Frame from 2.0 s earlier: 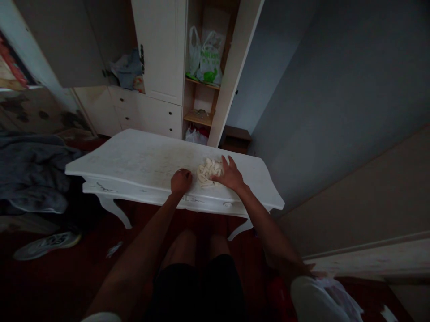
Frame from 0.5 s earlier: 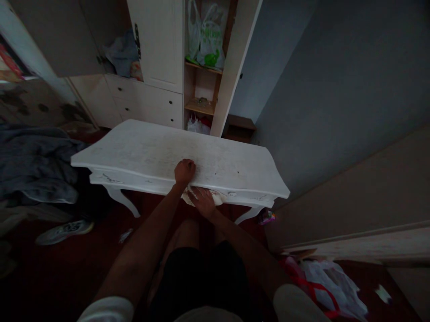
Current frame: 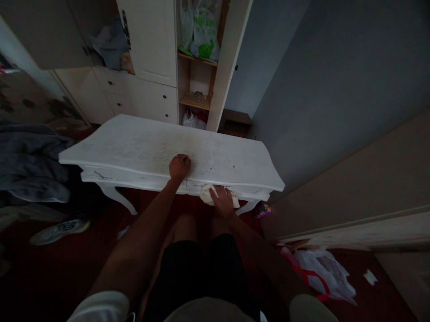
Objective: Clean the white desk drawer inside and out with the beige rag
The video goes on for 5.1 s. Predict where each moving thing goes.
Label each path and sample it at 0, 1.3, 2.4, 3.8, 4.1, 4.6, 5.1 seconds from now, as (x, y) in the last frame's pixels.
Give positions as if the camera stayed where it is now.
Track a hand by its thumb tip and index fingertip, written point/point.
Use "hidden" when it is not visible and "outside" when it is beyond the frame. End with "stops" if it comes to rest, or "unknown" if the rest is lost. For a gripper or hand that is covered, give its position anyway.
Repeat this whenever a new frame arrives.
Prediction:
beige rag: (216, 197) (231, 196) (276, 162) (240, 162) stops
right hand: (215, 198)/(208, 190) (235, 195)/(241, 186) (280, 162)/(294, 151) (263, 175)/(258, 173) (263, 175)/(259, 173) (267, 179)/(263, 178) (231, 190)/(228, 193)

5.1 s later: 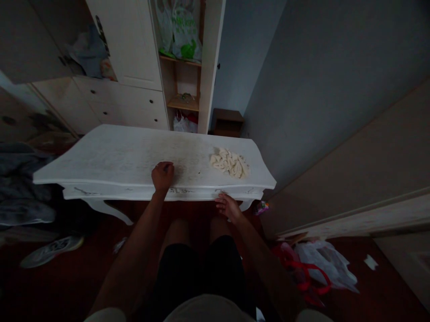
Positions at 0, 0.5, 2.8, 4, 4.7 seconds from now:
beige rag: (229, 163) (229, 163) (229, 163) (202, 199) (193, 204)
white desk drawer: (220, 192) (220, 192) (219, 227) (226, 229) (224, 228)
left hand: (170, 165)/(173, 164) (170, 165)/(173, 165) (193, 163)/(192, 157) (203, 207)/(197, 196) (215, 192)/(202, 187)
right hand: (222, 193)/(219, 196) (220, 190)/(217, 192) (224, 266)/(218, 267) stops

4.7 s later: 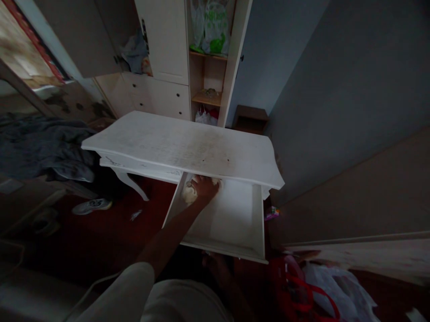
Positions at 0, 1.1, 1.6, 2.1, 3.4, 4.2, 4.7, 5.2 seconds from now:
beige rag: (195, 190) (233, 198) (230, 224) (199, 222) (215, 191) (247, 195) (242, 238) (209, 238)
white desk drawer: (218, 217) (211, 213) (213, 212) hidden hidden (211, 213) hidden hidden
left hand: (216, 183)/(206, 176) (253, 213)/(253, 205) (246, 241)/(246, 237) (196, 230)/(197, 215) (218, 194)/(217, 184) (266, 198)/(266, 191) (269, 266)/(273, 268) (201, 255)/(210, 260)
right hand: (211, 251)/(205, 251) (210, 251)/(205, 260) (209, 252)/(207, 255) unknown

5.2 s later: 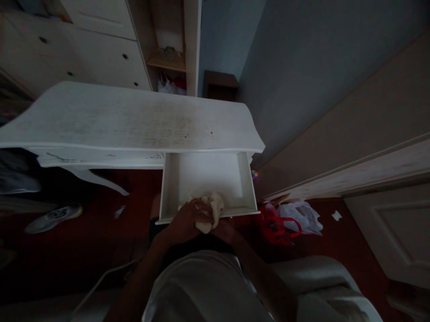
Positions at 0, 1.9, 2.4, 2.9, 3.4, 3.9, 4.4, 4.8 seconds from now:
beige rag: (210, 209) (208, 129) (204, 129) stops
white desk drawer: hidden hidden (209, 187) (211, 185) (210, 181) (209, 171) (210, 161) (209, 158)
left hand: (207, 225)/(216, 225) (207, 131)/(202, 119) (161, 131)/(161, 129) stops

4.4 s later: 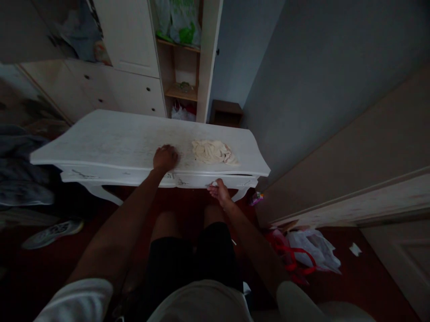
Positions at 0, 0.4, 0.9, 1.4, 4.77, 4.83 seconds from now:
beige rag: (213, 152) (213, 152) (213, 152) (213, 152) (229, 190) (224, 190)
left hand: (175, 153)/(174, 150) (175, 153)/(175, 150) (174, 153)/(175, 150) (174, 153)/(174, 150) (224, 181)/(224, 183) (218, 180)/(217, 183)
right hand: (217, 181)/(210, 186) (216, 176)/(211, 180) (226, 180)/(224, 187) (249, 153)/(249, 157) (255, 152)/(252, 155) (255, 152)/(252, 155)

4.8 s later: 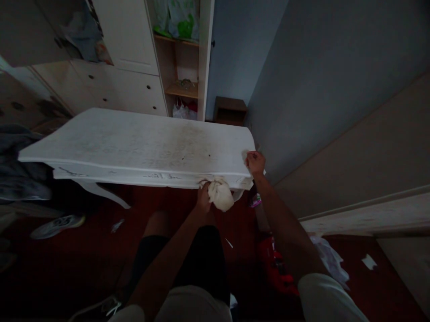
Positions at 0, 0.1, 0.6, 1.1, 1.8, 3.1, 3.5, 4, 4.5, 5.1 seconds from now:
beige rag: (220, 193) (214, 193) (171, 188) (192, 195) (200, 207) (224, 158) (220, 157) (213, 151) (221, 147) (222, 147)
left hand: (213, 183)/(213, 186) (205, 183)/(206, 185) (160, 178)/(160, 180) (192, 185)/(190, 183) (194, 193)/(196, 193) (210, 148)/(207, 137) (170, 140)/(191, 140) (175, 142)/(192, 140) (185, 145)/(196, 145) (183, 149)/(189, 148)
right hand: (249, 152)/(247, 156) (249, 153)/(247, 156) (249, 154)/(247, 156) (248, 154)/(246, 157) (248, 154)/(246, 156) (250, 152)/(248, 152) (240, 153)/(243, 144) (214, 160)/(215, 143) (228, 152)/(235, 142) (228, 153)/(236, 144)

